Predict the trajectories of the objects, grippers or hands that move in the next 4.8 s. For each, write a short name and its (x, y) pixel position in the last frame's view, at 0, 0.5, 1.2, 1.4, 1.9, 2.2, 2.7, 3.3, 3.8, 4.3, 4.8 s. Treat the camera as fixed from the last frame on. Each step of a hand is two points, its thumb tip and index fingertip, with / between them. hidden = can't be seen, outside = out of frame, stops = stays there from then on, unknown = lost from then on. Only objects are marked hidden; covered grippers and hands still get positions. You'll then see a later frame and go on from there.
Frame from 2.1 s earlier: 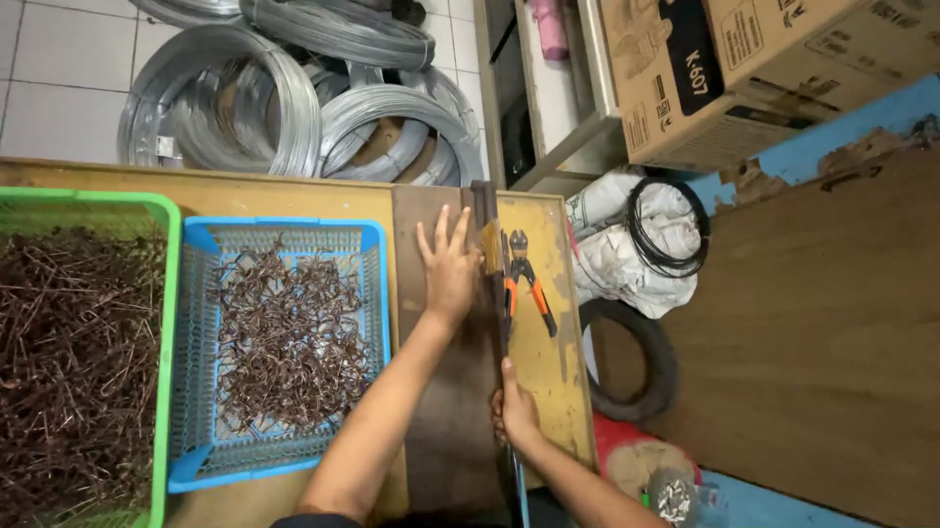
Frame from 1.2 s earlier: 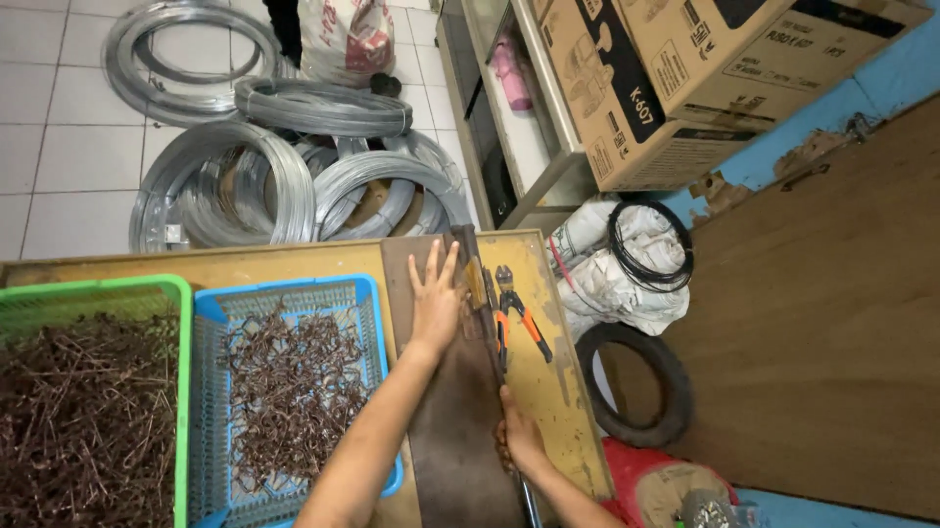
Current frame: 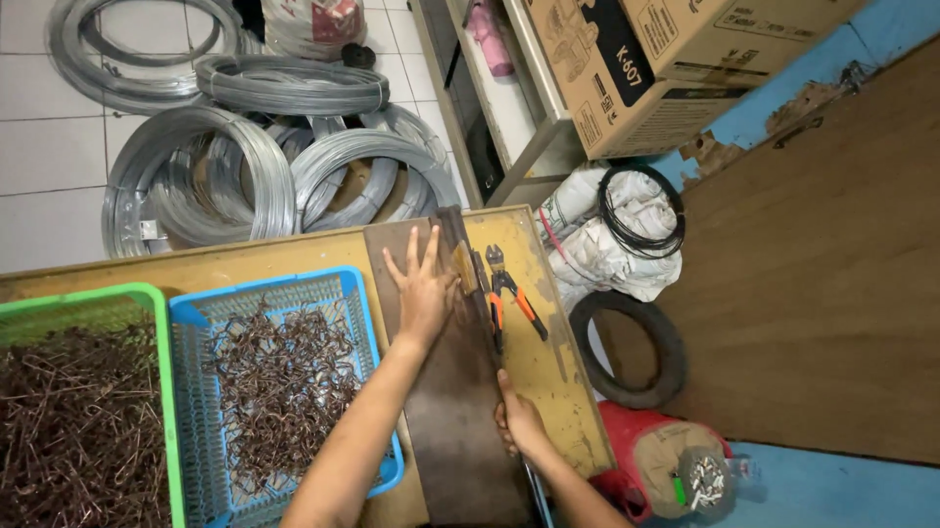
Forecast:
long metal lever handle of the bending press: (499, 364) (494, 366) (493, 372) (493, 373) (503, 365) (510, 362) (509, 368) (494, 378) (449, 405) stops
short copper-colored wire piece: hidden hidden hidden hidden (457, 288) (464, 296) (462, 311) (432, 335) (388, 362) (299, 368) hidden
left hand: (462, 279)/(461, 285) (459, 281)/(460, 281) (460, 283)/(459, 282) (459, 283)/(457, 283) (456, 288)/(455, 284) (460, 299)/(460, 295) (455, 323)/(456, 318) (426, 340)/(426, 335) (375, 368)/(375, 358) (280, 390)/(280, 383) (209, 431)/(213, 379)
right hand: (502, 370)/(504, 422) (500, 372)/(501, 424) (491, 404)/(518, 407) (493, 404)/(506, 393) (501, 391)/(523, 402) (505, 379)/(532, 392) (505, 386)/(530, 398) (493, 393)/(511, 402) (400, 360)/(404, 326) (313, 348)/(308, 338) (188, 334)/(194, 325)

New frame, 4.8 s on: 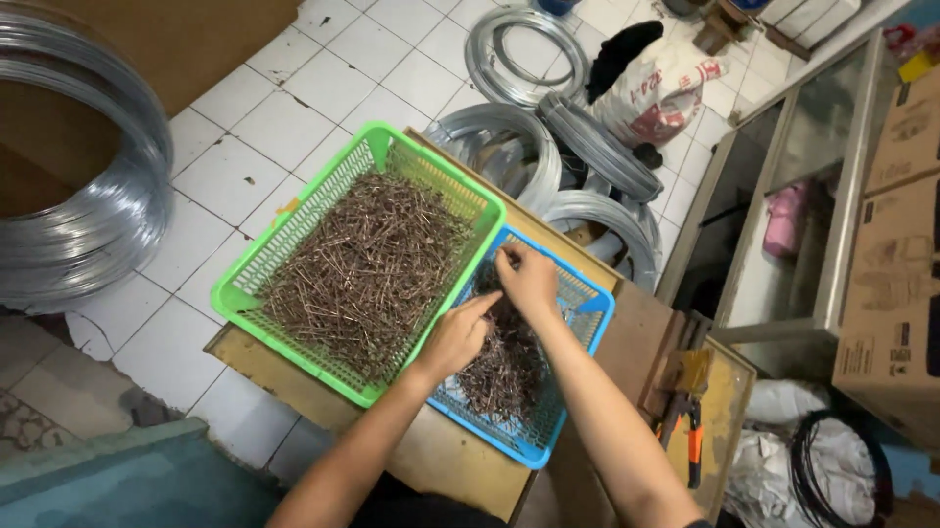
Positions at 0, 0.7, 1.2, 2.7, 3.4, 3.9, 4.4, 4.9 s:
long metal lever handle of the bending press: (660, 447) (660, 447) (660, 447) (665, 484) (709, 493) (706, 489) (699, 491) (697, 485)
short copper-colored wire piece: hidden hidden (478, 240) (659, 363) (661, 368) (674, 376) stops
left hand: (476, 318)/(503, 291) (413, 276)/(416, 266) (457, 254)/(457, 241) (647, 356)/(646, 355) (649, 360)/(649, 359) (670, 376)/(669, 372) (672, 375)/(671, 373) (678, 377)/(677, 374)
right hand: (500, 252)/(501, 249) (439, 221)/(444, 222) (500, 230)/(493, 238) (664, 483)/(643, 489) (668, 497)/(674, 511) (666, 497)/(668, 510) (666, 492)/(659, 505) (681, 471)/(634, 492)

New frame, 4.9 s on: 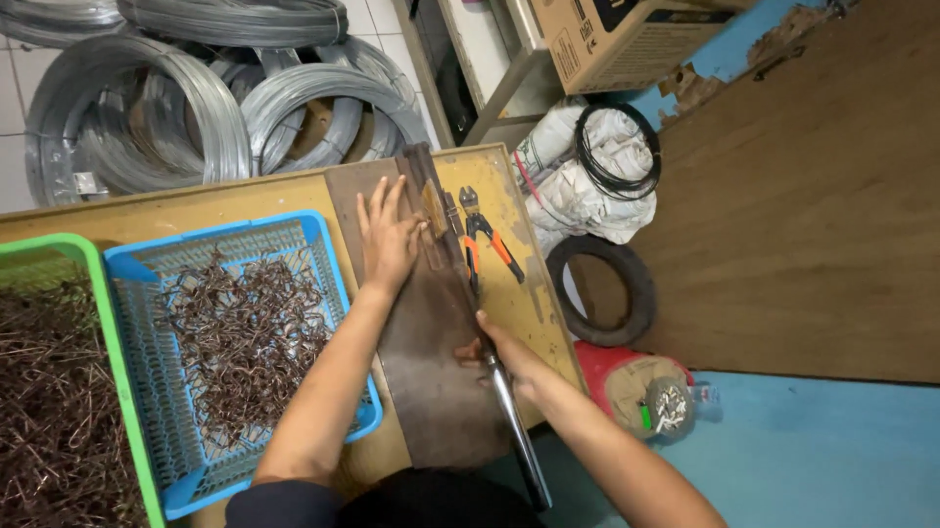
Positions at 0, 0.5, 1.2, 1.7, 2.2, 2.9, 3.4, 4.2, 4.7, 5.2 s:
long metal lever handle of the bending press: (482, 320) (476, 308) (475, 302) (471, 301) (463, 300) (468, 302) (468, 303) (471, 305) (471, 310) (470, 313)
left hand: (426, 225)/(425, 222) (426, 225)/(423, 220) (426, 225)/(424, 222) (427, 220)/(433, 224) (418, 220)/(432, 203) (427, 226)/(425, 223) (427, 222)/(424, 221) (427, 219)/(425, 205) (430, 228)/(428, 224) (429, 226)/(429, 226)

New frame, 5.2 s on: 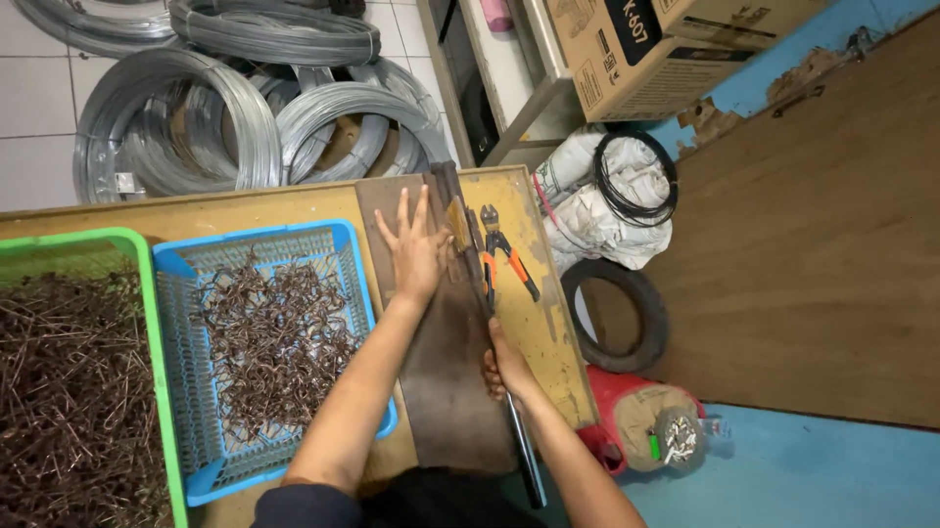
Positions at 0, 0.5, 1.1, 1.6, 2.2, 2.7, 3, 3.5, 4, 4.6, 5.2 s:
long metal lever handle of the bending press: (491, 321) (491, 322) (493, 334) (507, 316) (508, 313) (509, 319) (505, 332) (489, 337) (469, 340) stops
short copper-colored wire piece: hidden hidden (449, 236) (452, 245) (453, 246) (463, 265) (446, 275) (437, 271) (430, 292) (297, 313) hidden
left hand: (454, 237)/(453, 237) (452, 240)/(453, 237) (450, 240)/(449, 236) (451, 249)/(452, 246) (453, 251)/(454, 244) (455, 273)/(454, 268) (435, 280)/(435, 275) (424, 279)/(423, 274) (414, 300)/(415, 294) (286, 328)/(285, 324) (183, 359)/(192, 355)
right hand: (492, 318)/(491, 367) (492, 328)/(491, 366) (483, 351)/(507, 354) (500, 331)/(519, 334) (504, 331)/(519, 332) (503, 333)/(519, 335) (498, 342)/(515, 344) (485, 348)/(499, 348) (451, 299)/(458, 278) (298, 301)/(301, 289) (190, 298)/(212, 291)

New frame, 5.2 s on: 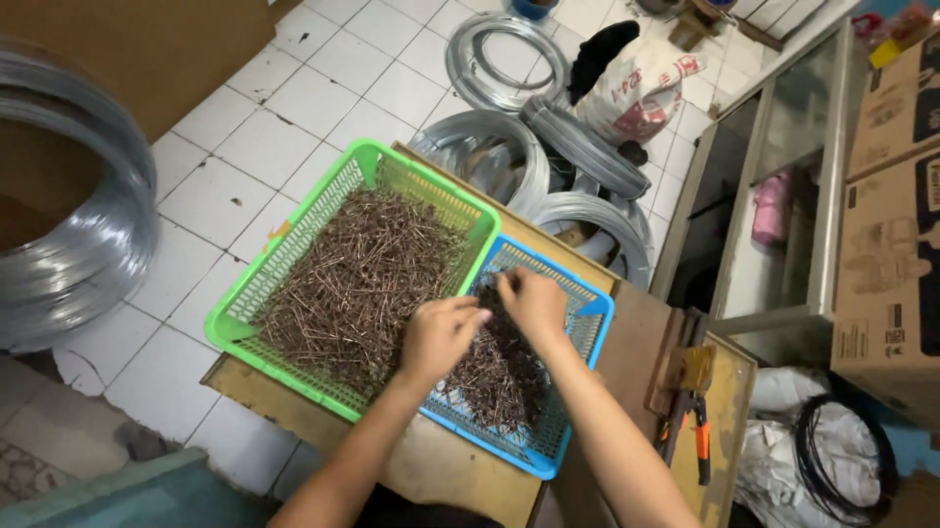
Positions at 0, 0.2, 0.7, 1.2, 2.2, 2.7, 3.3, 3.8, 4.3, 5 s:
long metal lever handle of the bending press: (665, 447) (665, 447) (665, 447) (665, 447) (665, 447) (665, 447) (681, 484) (699, 488) (715, 492) (718, 492)
short copper-colored wire piece: hidden hidden hidden (465, 295) (649, 377) (679, 407) (676, 379) (660, 371) (657, 365) (675, 374)
left hand: (485, 314)/(484, 316) (428, 305)/(426, 300) (420, 311)/(419, 304) (461, 298)/(457, 289) (627, 377)/(636, 366) (667, 403)/(681, 402) (655, 371)/(654, 368) (642, 361)/(643, 359) (639, 363)/(640, 358) (666, 373)/(667, 371)
right hand: (500, 280)/(508, 285) (466, 266)/(470, 251) (458, 255)/(464, 247) (473, 289)/(477, 285) (675, 378)/(659, 382) (697, 409)/(680, 411) (662, 489)/(645, 493) (683, 494)/(666, 508) (686, 498)/(682, 503) (689, 501)/(684, 507)

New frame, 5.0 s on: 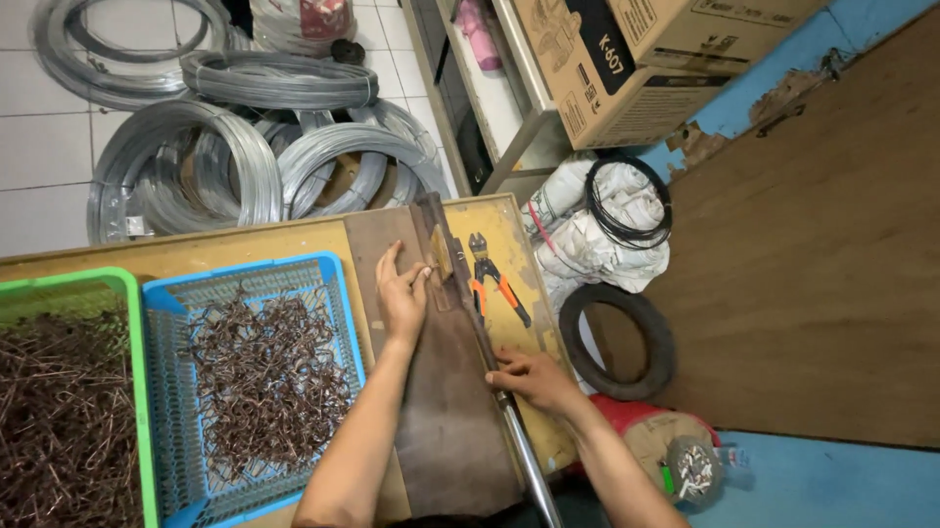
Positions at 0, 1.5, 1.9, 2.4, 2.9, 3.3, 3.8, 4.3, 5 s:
long metal lever handle of the bending press: (491, 358) (482, 370) (485, 366) (482, 354) (479, 351) stops
right hand: (482, 379)/(490, 381) (475, 379)/(480, 384) (481, 365)/(466, 393) (483, 348)/(484, 405) (482, 348)/(489, 402) (481, 349)/(486, 403) (479, 349)/(484, 404) (480, 352)/(480, 405) (483, 358)/(479, 407)

